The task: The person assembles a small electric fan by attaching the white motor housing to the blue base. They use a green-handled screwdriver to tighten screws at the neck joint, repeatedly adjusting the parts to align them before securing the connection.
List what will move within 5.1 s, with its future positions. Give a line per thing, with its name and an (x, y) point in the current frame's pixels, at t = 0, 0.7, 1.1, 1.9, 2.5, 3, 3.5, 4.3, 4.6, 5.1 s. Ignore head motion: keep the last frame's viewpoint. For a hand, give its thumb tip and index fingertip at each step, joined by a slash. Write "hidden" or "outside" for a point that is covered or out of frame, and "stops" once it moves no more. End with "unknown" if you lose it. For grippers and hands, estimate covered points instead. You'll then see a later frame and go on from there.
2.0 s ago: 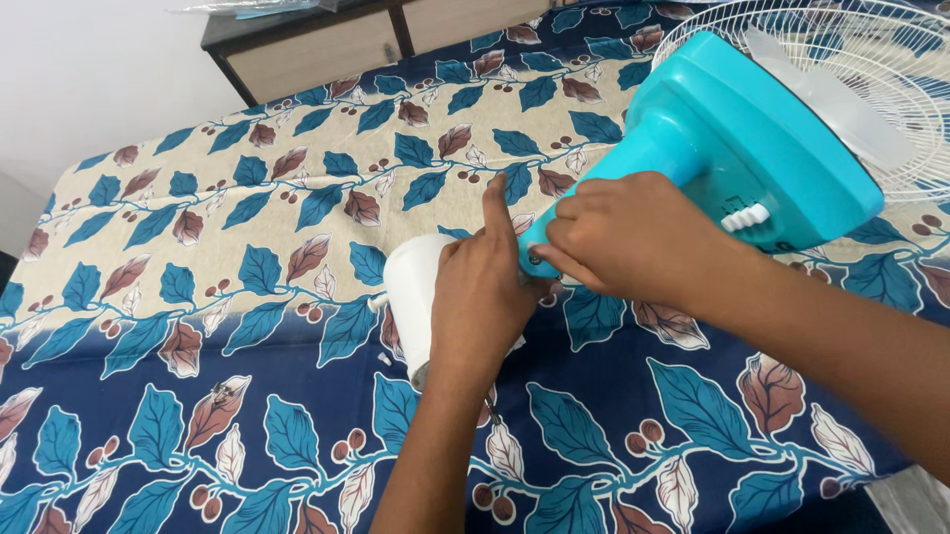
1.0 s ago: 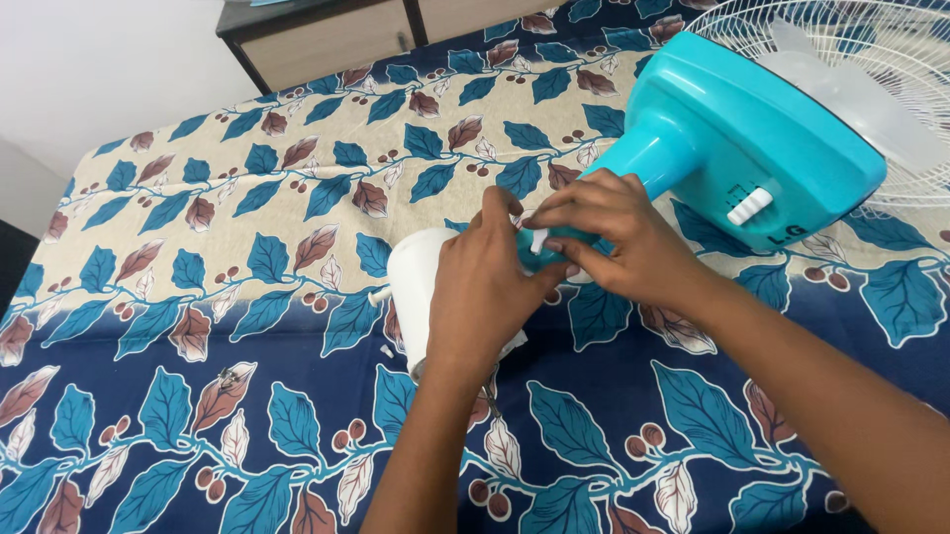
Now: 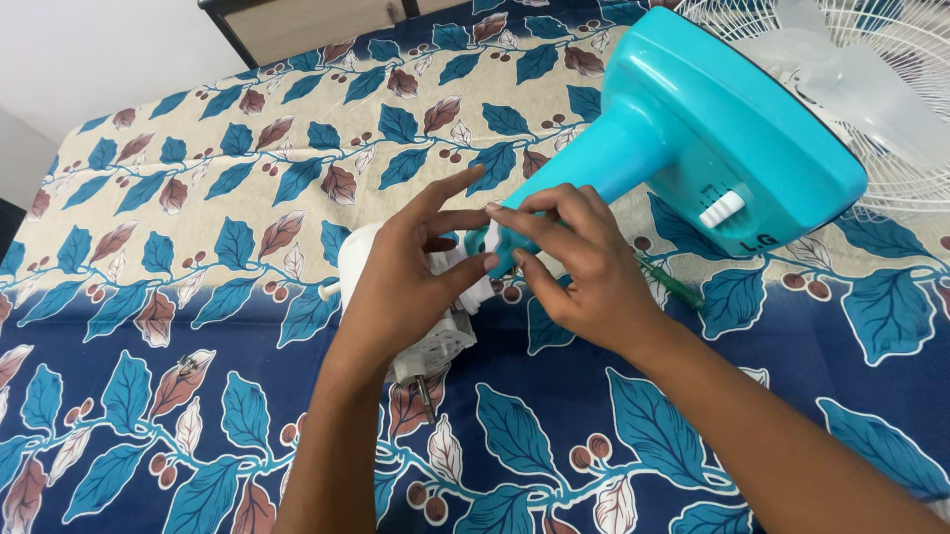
turquoise fan base with neck: (698, 145) (698, 145) (698, 145) (698, 145) (698, 145) (698, 145) (698, 145) (698, 145) (687, 130) (702, 141)
white fan motor housing: (404, 314) (404, 314) (404, 314) (404, 314) (404, 314) (404, 314) (404, 314) (404, 314) (396, 303) (375, 277)
small white wing screw: (491, 237) (490, 221) (498, 233) (494, 231) (481, 228) (492, 226) (492, 221) (461, 215) hidden hidden
green-handled screwdriver: (668, 283) (668, 283) (668, 283) (668, 283) (668, 283) (668, 283) (626, 263) (520, 243) (499, 153) (402, 150)
left hand: (495, 269)/(482, 173) (489, 252)/(469, 178) (490, 248)/(474, 179) (483, 252)/(475, 234) (473, 247)/(473, 220) (477, 238)/(473, 226) (488, 235)/(482, 214) (440, 174)/(445, 162) (496, 289)/(484, 216) (517, 291)/(492, 210)
right hand: (526, 255)/(495, 214) (515, 257)/(492, 234) (527, 248)/(506, 219) (522, 238)/(510, 215) (521, 245)/(500, 220) (592, 266)/(626, 257) (655, 277)/(646, 260) (556, 294)/(549, 276) (567, 208)/(565, 186) (545, 229)/(565, 169)

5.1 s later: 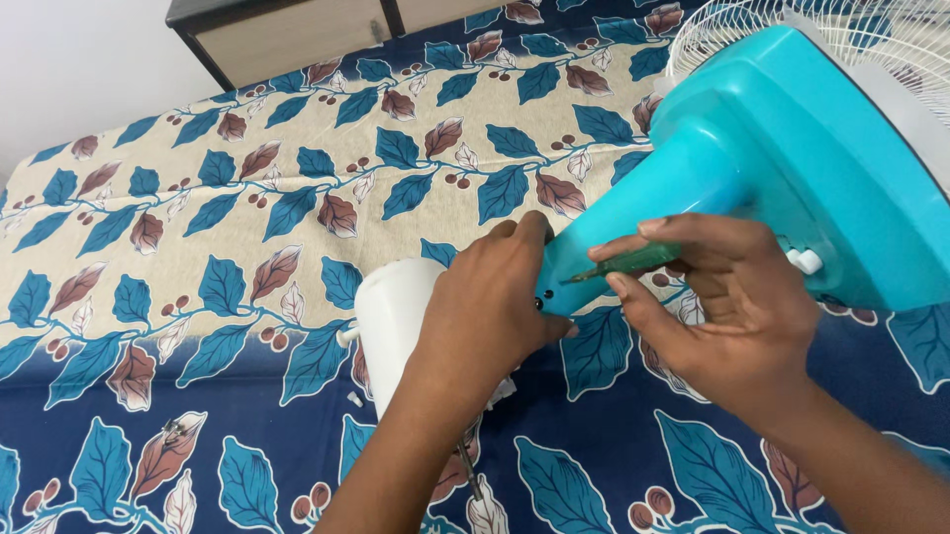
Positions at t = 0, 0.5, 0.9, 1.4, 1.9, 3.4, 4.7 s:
white fan motor housing: (404, 329) (402, 333) (401, 334) (401, 330) (404, 332) (406, 326) (439, 353)
green-handled screwdriver: (626, 263) (595, 324) (555, 375) (558, 384) (568, 408) (576, 360) (574, 287)
left hand: (567, 340)/(538, 253) (570, 342)/(544, 250) (547, 310)/(541, 244) (560, 320)/(544, 253) (542, 309)/(542, 278) (563, 339)/(541, 268) (544, 360)/(504, 300)
right hand: (622, 282)/(656, 220) (601, 317)/(614, 273) (570, 392)/(541, 367) (554, 383)/(558, 350) (543, 392)/(524, 372) (629, 343)/(593, 320) (560, 250)/(580, 231)

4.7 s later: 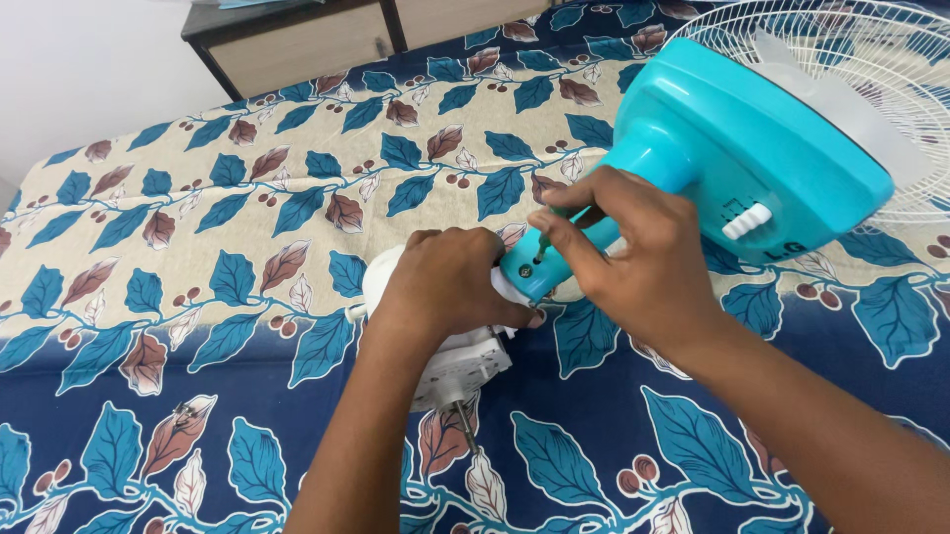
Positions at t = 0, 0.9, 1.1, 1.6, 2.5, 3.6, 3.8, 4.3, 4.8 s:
turquoise fan base with neck: (724, 157) (710, 154) (714, 153) (726, 146) (716, 150) (691, 129) (671, 129) (666, 140) (692, 130)
white fan motor housing: (433, 334) (439, 331) (440, 330) (438, 327) (435, 333) (416, 305) (421, 303) (416, 307) (414, 289)
small white wing screw: hidden hidden hidden hidden hidden (472, 245) (472, 245) (466, 245) (564, 190)
green-handled screwdriver: (546, 237) (546, 206) (549, 210) (532, 271) (605, 243) (610, 286) stops
left hand: (530, 335)/(494, 284) (547, 301)/(505, 267) (556, 297)/(509, 267) (528, 282)/(502, 266) (543, 307)/(506, 270) (522, 267)/(495, 220) (531, 266)/(499, 223) (530, 269)/(506, 237) (548, 290)/(516, 232)
right hand: (541, 225)/(557, 207) (535, 177)/(545, 167) (540, 182)/(543, 177) (525, 287)/(532, 262) (602, 248)/(619, 224) (459, 240)/(437, 209) (472, 257)/(439, 225) (485, 263)/(458, 256) (567, 213)/(557, 188)

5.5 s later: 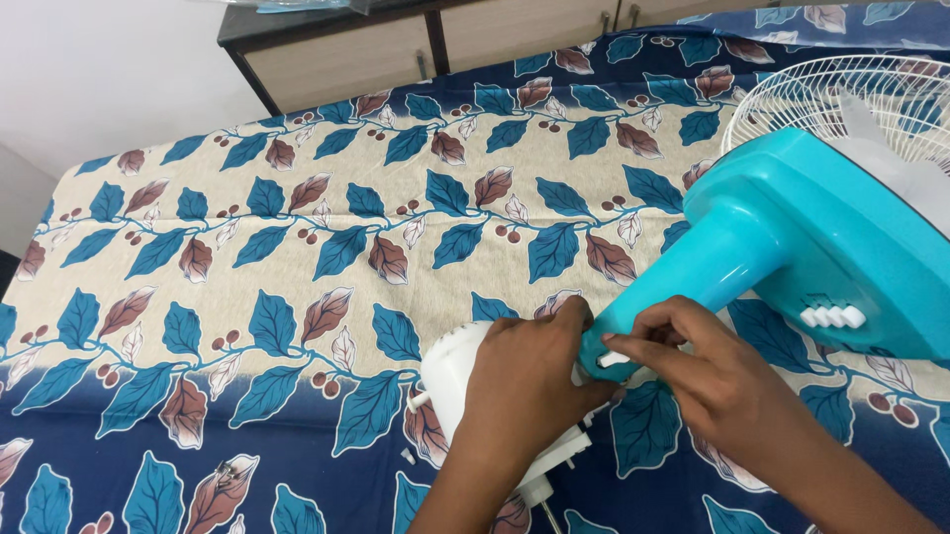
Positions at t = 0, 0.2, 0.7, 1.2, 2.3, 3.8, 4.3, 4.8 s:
turquoise fan base with neck: (794, 249) (790, 250) (812, 260) (820, 263) stops
white fan motor housing: (475, 403) (478, 404) (515, 431) (539, 443) (534, 432) (533, 426) stops
small white wing screw: (613, 359) (612, 364) (609, 361) (611, 342) (608, 358) (603, 352) (595, 340) (587, 338)
left hand: (618, 403)/(585, 335) (628, 393)/(582, 334) (631, 388)/(589, 343) (644, 395)/(610, 330) (616, 363)/(630, 340) (654, 389)/(646, 349) (631, 371)/(642, 346) (653, 375)/(650, 335)
right hand: (648, 375)/(607, 342) (654, 376)/(612, 342) (657, 370)/(603, 349) (630, 366)/(640, 351) (671, 373)/(659, 366) (684, 366)/(669, 354) (689, 355)/(675, 345) (668, 359)/(658, 382)

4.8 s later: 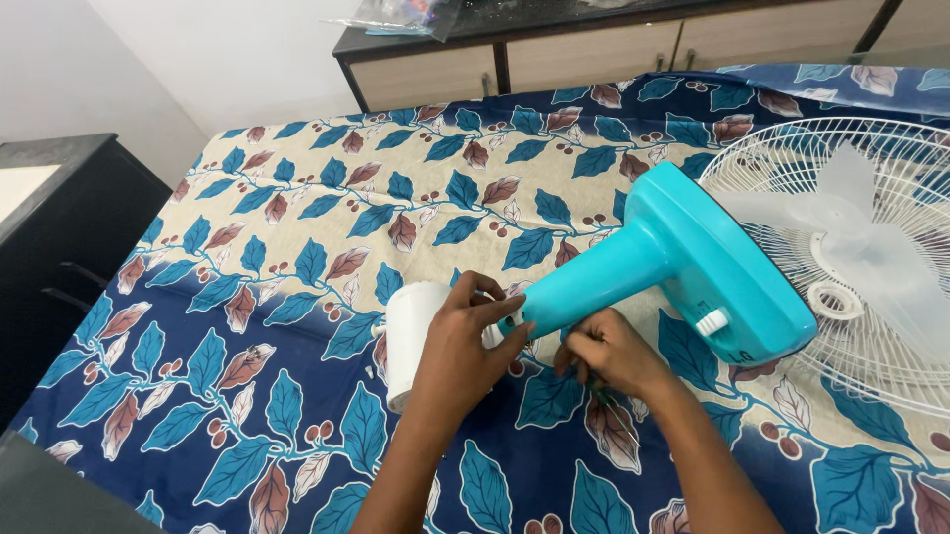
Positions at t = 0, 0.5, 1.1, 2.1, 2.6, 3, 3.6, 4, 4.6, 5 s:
turquoise fan base with neck: (686, 267) (689, 269) (691, 273) (683, 291) (700, 293) stops
white fan motor housing: (422, 341) (427, 347) (435, 344) (419, 347) (400, 346) (400, 346) (400, 346) (400, 346) (425, 336) (408, 299)
small white wing screw: (512, 309) (507, 321) (507, 321) (507, 321) (500, 307) (509, 303) (505, 313) (481, 280) (391, 279) (399, 284)
green-handled screwdriver: (603, 396) (603, 396) (603, 396) (603, 396) (603, 396) (603, 396) (603, 396) (567, 383) (540, 265) (574, 296)
left hand: (521, 328)/(524, 297) (498, 306)/(511, 285) (445, 367)/(410, 269) (475, 337)/(459, 293) (485, 308)/(486, 286) (495, 318)/(502, 292) (494, 345)/(504, 291) (474, 293)/(465, 267) (377, 247)/(389, 256) (380, 239)/(394, 252)
right hand: (567, 334)/(562, 355) (581, 301)/(584, 276) (580, 303)/(580, 289) (563, 313)/(560, 318) (541, 346)/(538, 318) (532, 330)/(521, 303) (546, 361)/(550, 341) (561, 392)/(567, 372) (543, 278)/(557, 234) (580, 312)/(584, 269)

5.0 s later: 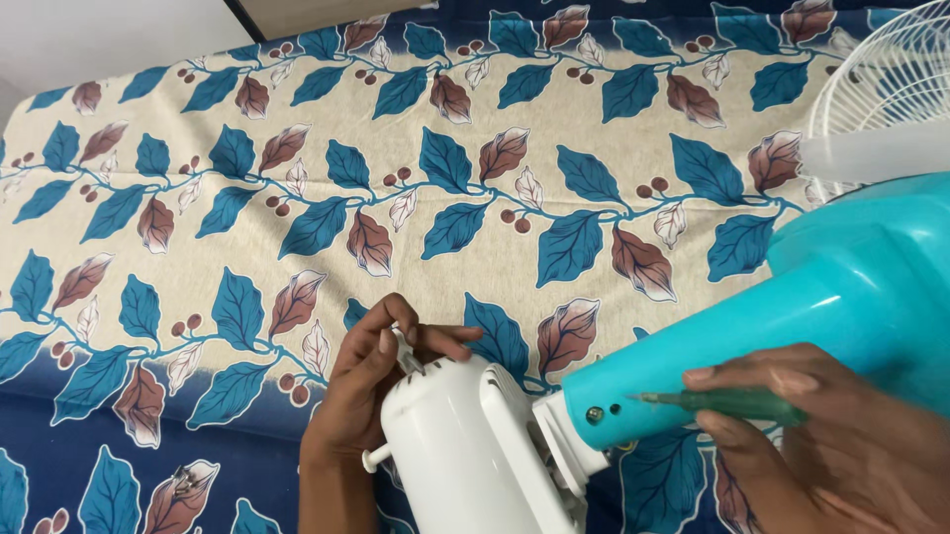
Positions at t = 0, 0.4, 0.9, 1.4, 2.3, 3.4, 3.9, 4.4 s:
white fan motor housing: (468, 452) (464, 443) (476, 453) (484, 461) (484, 456) (526, 518) stops
small white wing screw: (404, 352) (426, 360) (439, 362) (445, 361) (439, 357) (535, 392) (623, 414) (607, 413)
green-handled screwdriver: (720, 402) (689, 477) (661, 473) (686, 383) (700, 490) (695, 506) (723, 527) (714, 530)
left hand: (388, 333)/(408, 339) (411, 330)/(428, 344) (431, 335)/(442, 349) (429, 334)/(445, 353) (430, 332)/(444, 349) (550, 442)/(557, 404) (691, 496)/(686, 462) (663, 492)/(682, 475)
right hand: (732, 425)/(757, 378) (712, 477)/(695, 451) (689, 517)/(671, 477) (692, 391)/(702, 329) (724, 531)/(703, 475) (678, 521)/(674, 480) outside/(697, 502) outside/(688, 506)

